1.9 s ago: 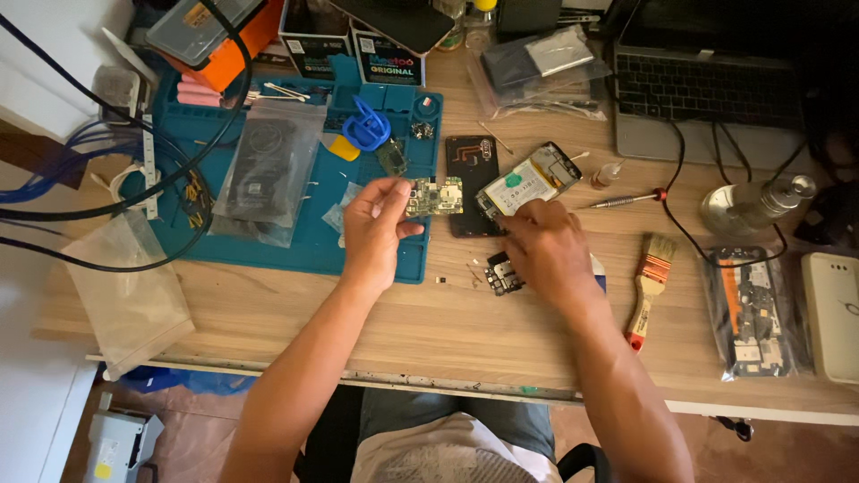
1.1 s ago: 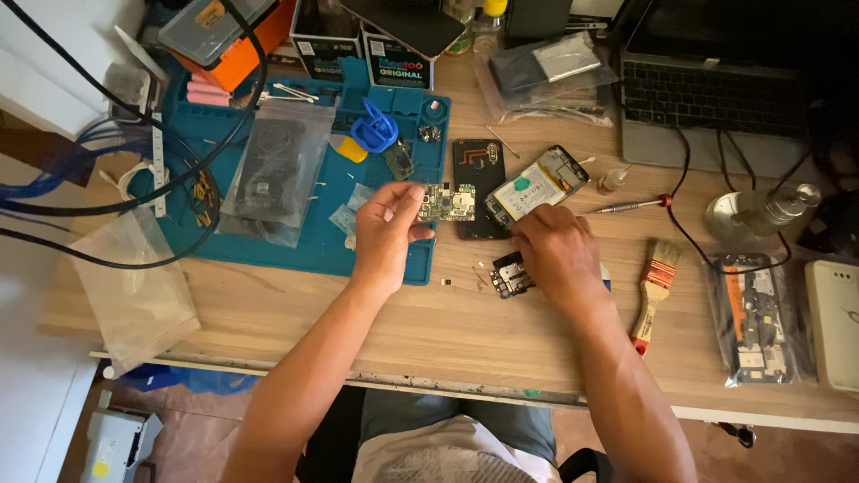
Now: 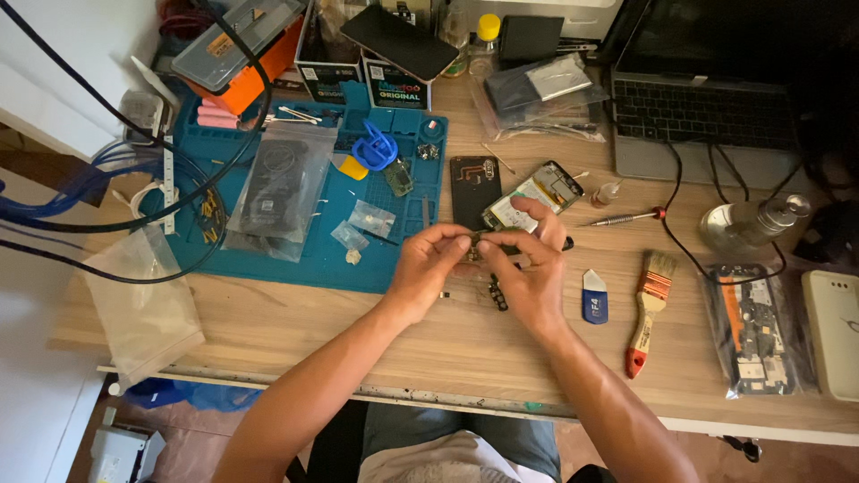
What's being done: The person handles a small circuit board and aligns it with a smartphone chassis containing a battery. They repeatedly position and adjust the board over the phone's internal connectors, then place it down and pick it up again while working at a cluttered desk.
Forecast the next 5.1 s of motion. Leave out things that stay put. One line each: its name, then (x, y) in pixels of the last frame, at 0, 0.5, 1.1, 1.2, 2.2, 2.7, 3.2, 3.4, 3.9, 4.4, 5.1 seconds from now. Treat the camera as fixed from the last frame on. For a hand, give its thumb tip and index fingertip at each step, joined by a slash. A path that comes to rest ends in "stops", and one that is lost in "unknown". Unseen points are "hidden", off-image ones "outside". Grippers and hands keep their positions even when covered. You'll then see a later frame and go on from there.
small green circuit board: (482, 247) (482, 248) (487, 251) (489, 252) (494, 255) stops

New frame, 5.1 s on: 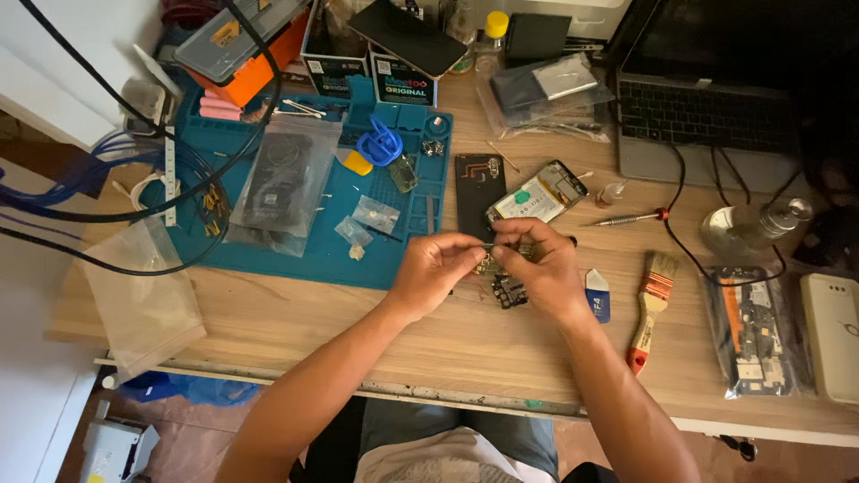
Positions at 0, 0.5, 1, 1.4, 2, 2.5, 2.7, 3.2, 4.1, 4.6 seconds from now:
left hand: (484, 254)/(485, 244) (482, 253)/(484, 244) (485, 260)/(489, 251) (487, 260)/(491, 252) (482, 258)/(486, 247) (486, 258)/(490, 249) (487, 259)/(490, 249) (482, 253)/(484, 244) (474, 246)/(476, 240) (468, 239)/(468, 233)
right hand: (493, 251)/(497, 225) (497, 251)/(501, 224) (495, 254)/(499, 226) (499, 257)/(502, 227) (501, 254)/(501, 223) (499, 256)/(502, 222) (502, 258)/(506, 226) (496, 259)/(504, 206) (495, 257)/(502, 211) (492, 258)/(499, 216)

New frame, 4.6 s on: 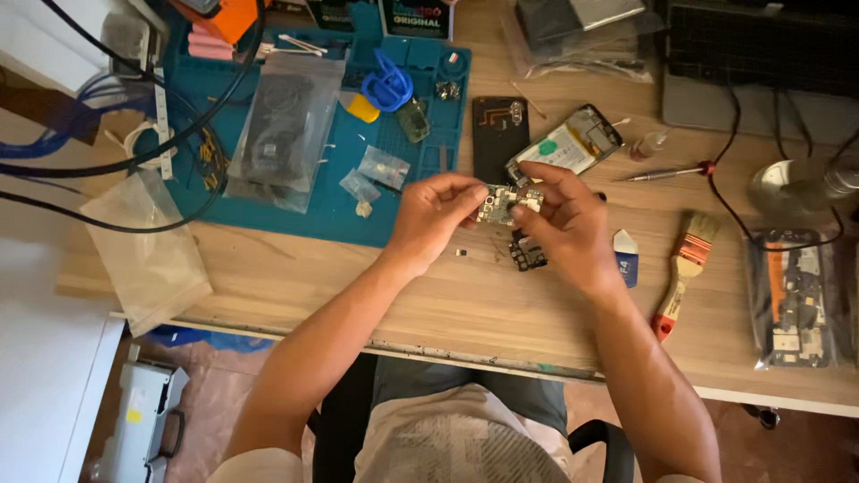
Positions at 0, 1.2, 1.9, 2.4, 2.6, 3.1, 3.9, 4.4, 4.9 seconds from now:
small green circuit board: (510, 204) (465, 148) (468, 144) (468, 147) (470, 149) (512, 193) (519, 192) (520, 195) (525, 196)
tiny camera module: (462, 252) (462, 252) (456, 252) (456, 253) (455, 254) (497, 196) hidden hidden hidden
left hand: (484, 193)/(484, 186) (435, 156)/(437, 149) (440, 162)/(443, 146) (438, 167)/(441, 149) (440, 166)/(443, 149) (485, 203)/(493, 188) (488, 215)/(496, 188) (490, 210)/(500, 190) (489, 207)/(493, 189)
right hand: (511, 214)/(521, 166) (476, 242)/(472, 242) (462, 257)/(464, 251) (462, 254)/(464, 251) (465, 251)/(470, 256) (513, 204)/(507, 204) (504, 205)/(505, 205) (506, 204)/(504, 209) (510, 205)/(540, 157)

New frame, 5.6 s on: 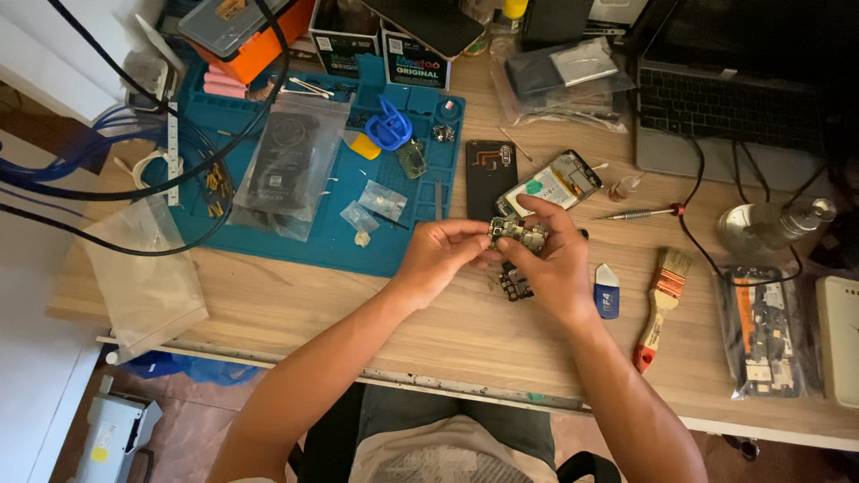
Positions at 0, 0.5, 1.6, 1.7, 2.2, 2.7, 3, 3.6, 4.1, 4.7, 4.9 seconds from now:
small green circuit board: (518, 235) (519, 238) (518, 236) (518, 235) (510, 228) (508, 225) (509, 229) (518, 239) (513, 235) (553, 187) (583, 164)
phone chassis with white battery: (549, 189) (549, 189) (549, 189) (549, 189) (549, 189) (549, 189) (549, 189) (549, 189) (549, 189) (549, 189) (525, 194)
left hand: (487, 245)/(493, 229) (485, 243)/(490, 228) (488, 242)/(490, 233) (490, 239)/(492, 233) (483, 232)/(483, 223) (481, 228)/(479, 219) (479, 233)/(476, 219) (490, 242)/(489, 231) (486, 237)/(485, 225) (462, 224)/(465, 217) (510, 209)/(493, 203)
right hand: (505, 241)/(525, 198) (503, 244)/(520, 199) (505, 243)/(527, 196) (505, 242)/(528, 196) (515, 234)/(522, 195) (511, 234)/(523, 195) (521, 231)/(526, 209) (518, 241)/(527, 236) (523, 232)/(522, 232) (557, 205)/(567, 196) (592, 182)/(603, 175)

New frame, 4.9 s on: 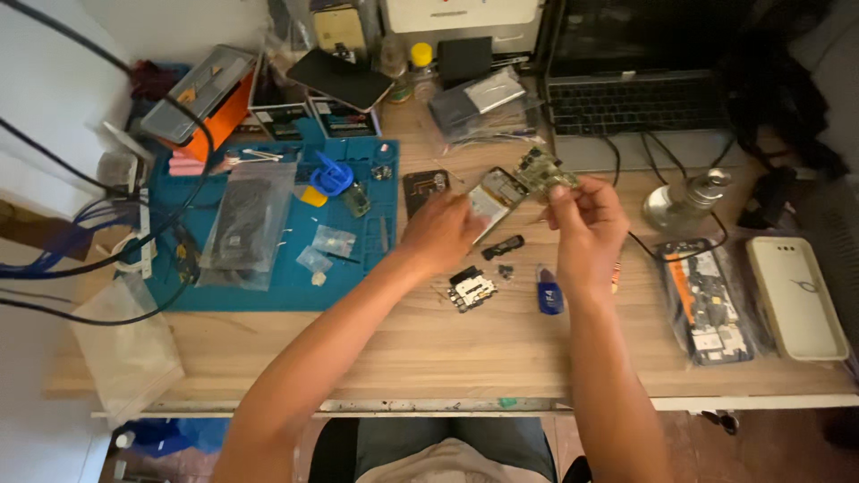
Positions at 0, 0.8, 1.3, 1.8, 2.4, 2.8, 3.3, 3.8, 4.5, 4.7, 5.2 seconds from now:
small green circuit board: (545, 173) (508, 174) (519, 178) (534, 200) (503, 229) (498, 231) (496, 233) (496, 236) (493, 236) (491, 240) (484, 244)
phone chassis with white battery: (486, 207) (471, 212) (459, 226) (473, 245) (485, 255) (488, 255) (483, 259) (480, 263) (478, 266) (478, 268) (473, 272)
left hand: (482, 221)/(467, 216) (474, 232)/(445, 202) (461, 236)/(456, 216) (472, 260)/(469, 237) (484, 273)/(487, 248) (485, 272)/(486, 250) (485, 270)/(487, 247) (483, 272)/(484, 252) (485, 274)/(486, 257) (470, 256)/(481, 258) (463, 247)/(478, 258)
right hand: (555, 189)/(565, 183) (521, 189)/(527, 181) (531, 195)/(549, 176) (552, 213)/(563, 205) (524, 237)/(531, 228) (518, 238)/(526, 225) (514, 238)/(520, 228) (520, 232)/(517, 227) (518, 231)/(517, 226) (515, 232)/(513, 224) (506, 240)/(504, 215)

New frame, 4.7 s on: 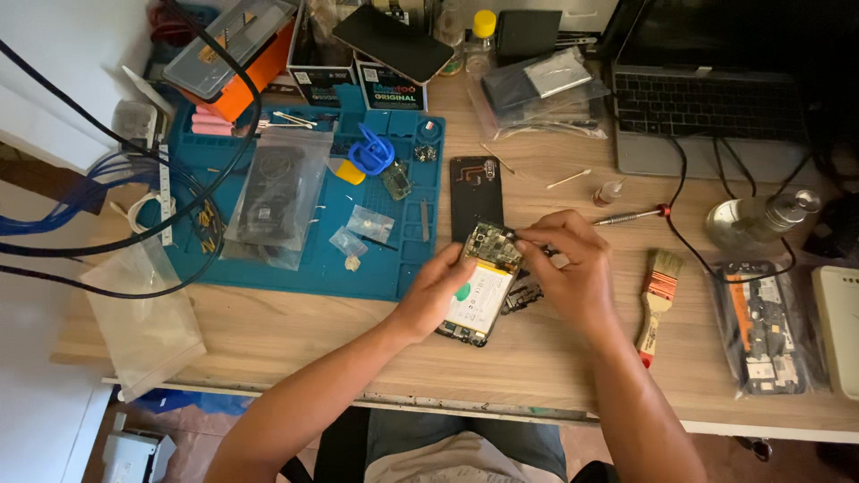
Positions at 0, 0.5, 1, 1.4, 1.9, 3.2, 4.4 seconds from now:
small green circuit board: (494, 248) (487, 252) (485, 252) (486, 255) (484, 253) (483, 268) (480, 262)
left hand: (473, 263)/(484, 265) (465, 255)/(481, 266) (472, 255)/(468, 280) (480, 263)/(478, 267) (476, 265)/(478, 260) (484, 277)/(484, 269) (489, 271)/(483, 261)
right hand: (519, 240)/(518, 232) (510, 247)/(508, 221) (499, 261)/(502, 240) (502, 261)/(501, 242) (502, 260)/(498, 239) (502, 258)/(496, 246) (504, 264)/(502, 251)

